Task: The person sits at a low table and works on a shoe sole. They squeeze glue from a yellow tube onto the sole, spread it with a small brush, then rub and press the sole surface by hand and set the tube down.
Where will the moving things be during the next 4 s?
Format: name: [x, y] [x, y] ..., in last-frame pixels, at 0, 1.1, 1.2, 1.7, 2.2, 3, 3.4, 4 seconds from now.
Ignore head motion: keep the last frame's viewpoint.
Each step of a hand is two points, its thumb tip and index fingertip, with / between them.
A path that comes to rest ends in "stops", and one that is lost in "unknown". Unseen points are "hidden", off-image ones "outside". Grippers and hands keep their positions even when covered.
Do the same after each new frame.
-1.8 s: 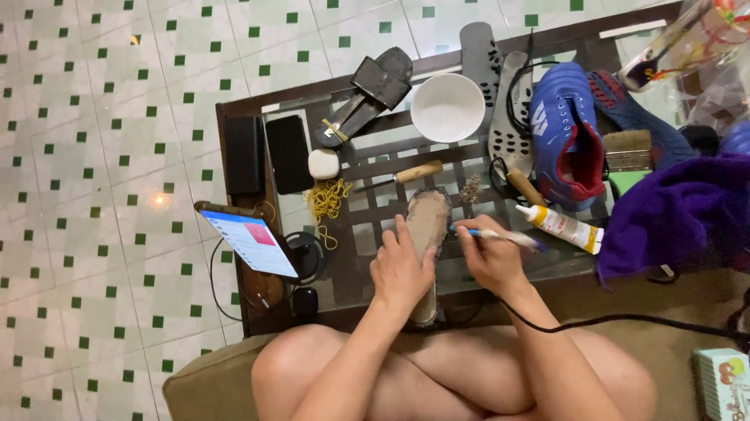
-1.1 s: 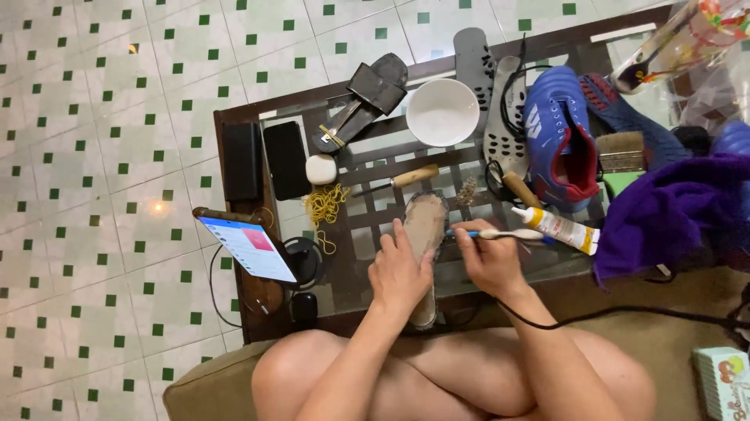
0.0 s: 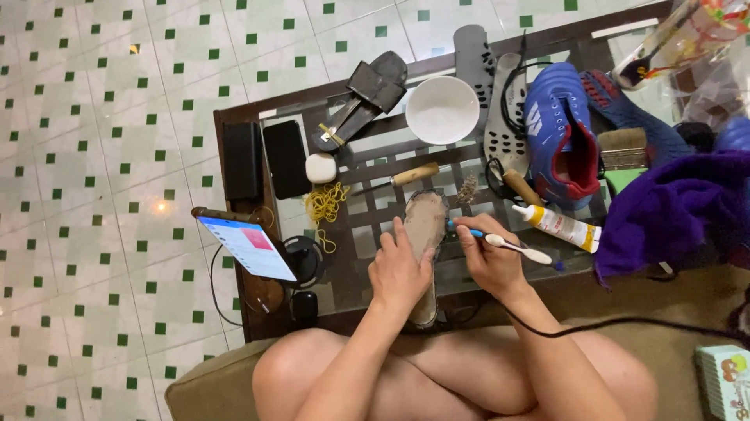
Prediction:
blue and white toothbrush: [505, 243] [490, 235] [505, 242] [498, 244] [494, 237] [494, 245] [488, 236] [496, 233]

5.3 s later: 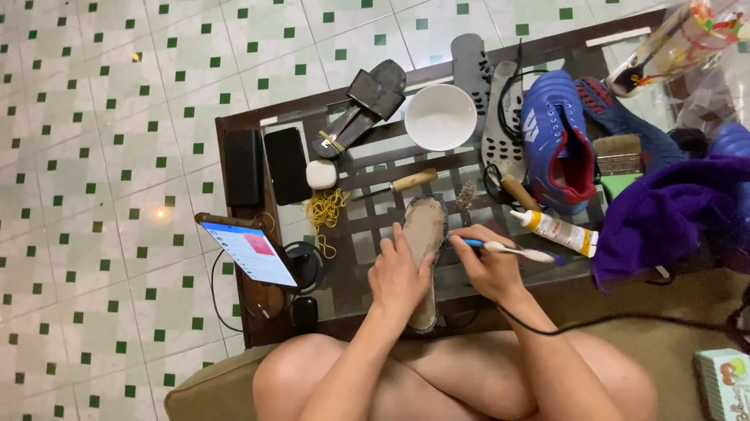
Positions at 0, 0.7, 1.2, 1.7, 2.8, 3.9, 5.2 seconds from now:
blue and white toothbrush: [504, 249] [499, 249] [490, 246] [516, 246] [499, 268] [492, 278] [498, 278]
left hand: [432, 257]/[395, 226] [431, 257]/[394, 225] [431, 255]/[395, 223] [450, 264]/[413, 219] [441, 250]/[420, 216] [440, 249]/[420, 214] [426, 246]/[418, 214]
right hand: [453, 239]/[447, 238] [450, 239]/[445, 239] [447, 240]/[444, 241] [471, 233]/[465, 231] [458, 247]/[451, 249] [452, 253]/[450, 251] [456, 254]/[450, 253]

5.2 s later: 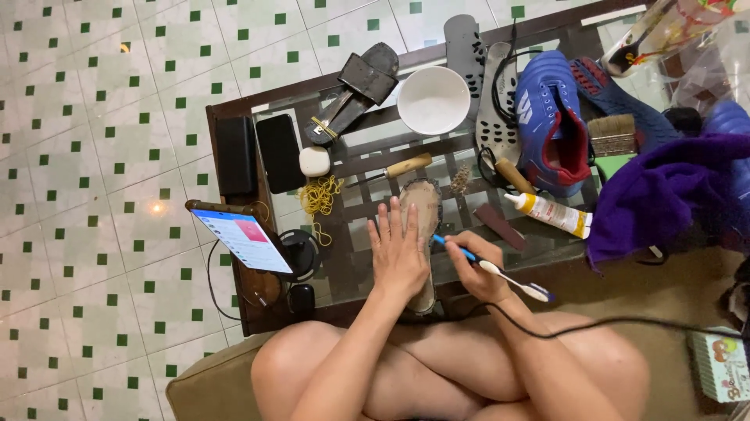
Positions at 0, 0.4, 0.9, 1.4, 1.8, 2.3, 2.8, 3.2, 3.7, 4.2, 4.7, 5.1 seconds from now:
blue and white toothbrush: [492, 268] [484, 275] [488, 254] [493, 254] [494, 258] [492, 249] [494, 261] [490, 267] [496, 263] [485, 273] [511, 243] [502, 203]
left hand: [421, 238]/[412, 205] [422, 239]/[413, 207] [422, 240]/[413, 207] [421, 241]/[412, 207] [421, 241]/[413, 208] [421, 241]/[413, 208] [421, 241]/[413, 207] [422, 242]/[413, 208] [422, 241]/[414, 209] [422, 241]/[413, 208] [447, 253]/[397, 211] [441, 247]/[404, 217]
right hand: [450, 245]/[444, 244] [443, 248]/[439, 247] [452, 229]/[446, 228] [454, 230]/[450, 229] [453, 235]/[449, 235] [452, 226]/[447, 223] [454, 236]/[450, 235] [450, 242]/[447, 240] [456, 238]/[451, 235] [447, 246]/[443, 244] [472, 223]/[463, 226] [474, 229]/[462, 218]

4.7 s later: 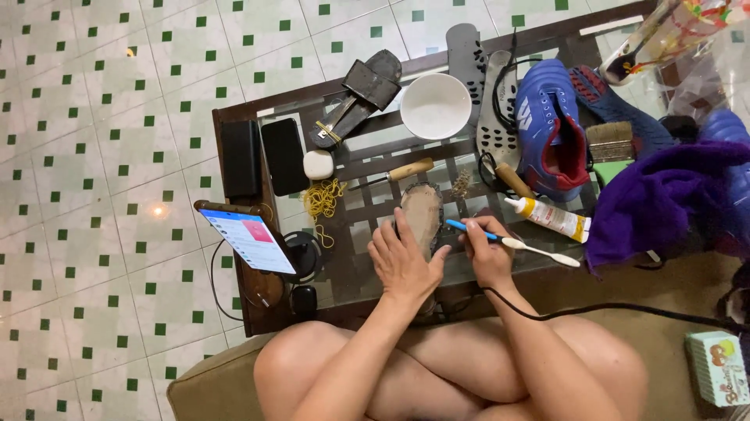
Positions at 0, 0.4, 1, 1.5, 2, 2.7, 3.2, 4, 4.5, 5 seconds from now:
tan shoe sole with dark edge: [421, 246] [421, 246] [435, 257] [437, 258] [434, 260] [434, 256] [433, 260] [438, 260] [444, 258] [408, 241]
blue and white toothbrush: [511, 242] [503, 203] [493, 218] [494, 223] [472, 230] [475, 233] [506, 212] [466, 222] [478, 214] [477, 236]
left hand: [447, 251]/[399, 210] [442, 246]/[405, 216] [460, 254]/[436, 231] [440, 258]/[439, 235] [427, 263]/[430, 241] [429, 260]/[431, 238] [428, 259]/[428, 240] [431, 257]/[429, 239] [436, 258]/[437, 234] [406, 246]/[397, 213]
right hand: [472, 222]/[463, 225] [475, 228]/[463, 217] [461, 236]/[461, 250] [463, 243]/[464, 253] [437, 263]/[453, 254] [463, 239]/[466, 248] [480, 231]/[477, 228] [426, 258]/[437, 237] [463, 237]/[462, 237] [479, 253]/[487, 257]

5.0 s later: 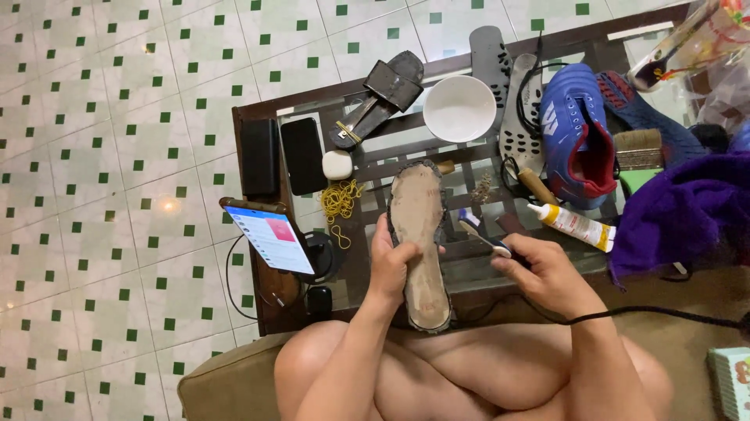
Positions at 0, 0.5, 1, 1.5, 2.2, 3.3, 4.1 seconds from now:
tan shoe sole with dark edge: [422, 246] [421, 250] [429, 262] [429, 269] [444, 274] [452, 274] [452, 271]
blue and white toothbrush: [492, 242] [479, 255] [510, 220] [504, 256] [513, 216] [531, 213] [520, 220]
left hand: [420, 251]/[411, 217] [413, 254]/[407, 220] [425, 264]/[423, 229] [427, 268]/[432, 234] [441, 279]/[448, 242] [453, 285]/[461, 250] [450, 284]/[459, 245]
right hand: [494, 260]/[502, 264] [488, 264]/[495, 272] [516, 234]/[513, 222] [514, 262]/[507, 254] [480, 240]/[483, 250] [492, 219]/[495, 250] [478, 239]/[487, 257]

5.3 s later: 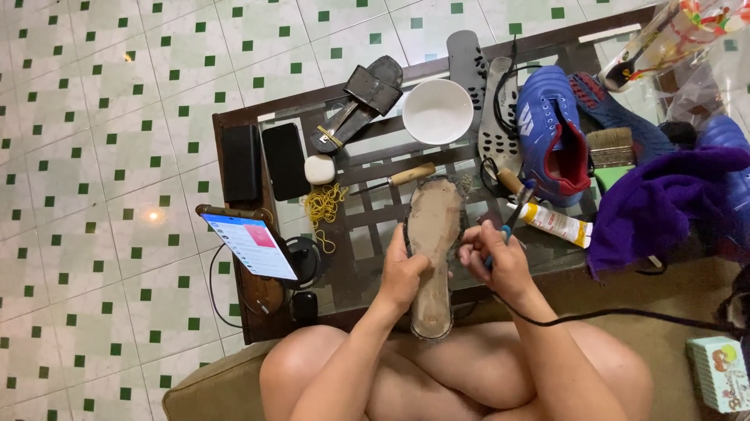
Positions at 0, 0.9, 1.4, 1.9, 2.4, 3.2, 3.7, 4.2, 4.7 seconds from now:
tan shoe sole with dark edge: [432, 258] [432, 258] [432, 259] [429, 259] [441, 270] [377, 240] [388, 242] [399, 248] [403, 250]
blue and white toothbrush: [510, 223] [493, 216] [480, 223] [499, 221] [494, 218] [437, 251] [449, 256] stops
left hand: [434, 270]/[434, 238] [426, 263]/[425, 233] [436, 258]/[395, 221] [431, 264]/[428, 227] [436, 279]/[437, 247] [401, 225]/[372, 213] [403, 241]/[385, 208] [417, 241]/[390, 221] [420, 244]/[398, 221]
right hand: [493, 220]/[467, 239] [463, 232]/[460, 252] [436, 251]/[449, 255] [471, 223]/[458, 242] [454, 229]/[465, 254] [447, 249]/[450, 236] [500, 235]/[507, 218] [496, 238]/[504, 220] [492, 238]/[499, 220]

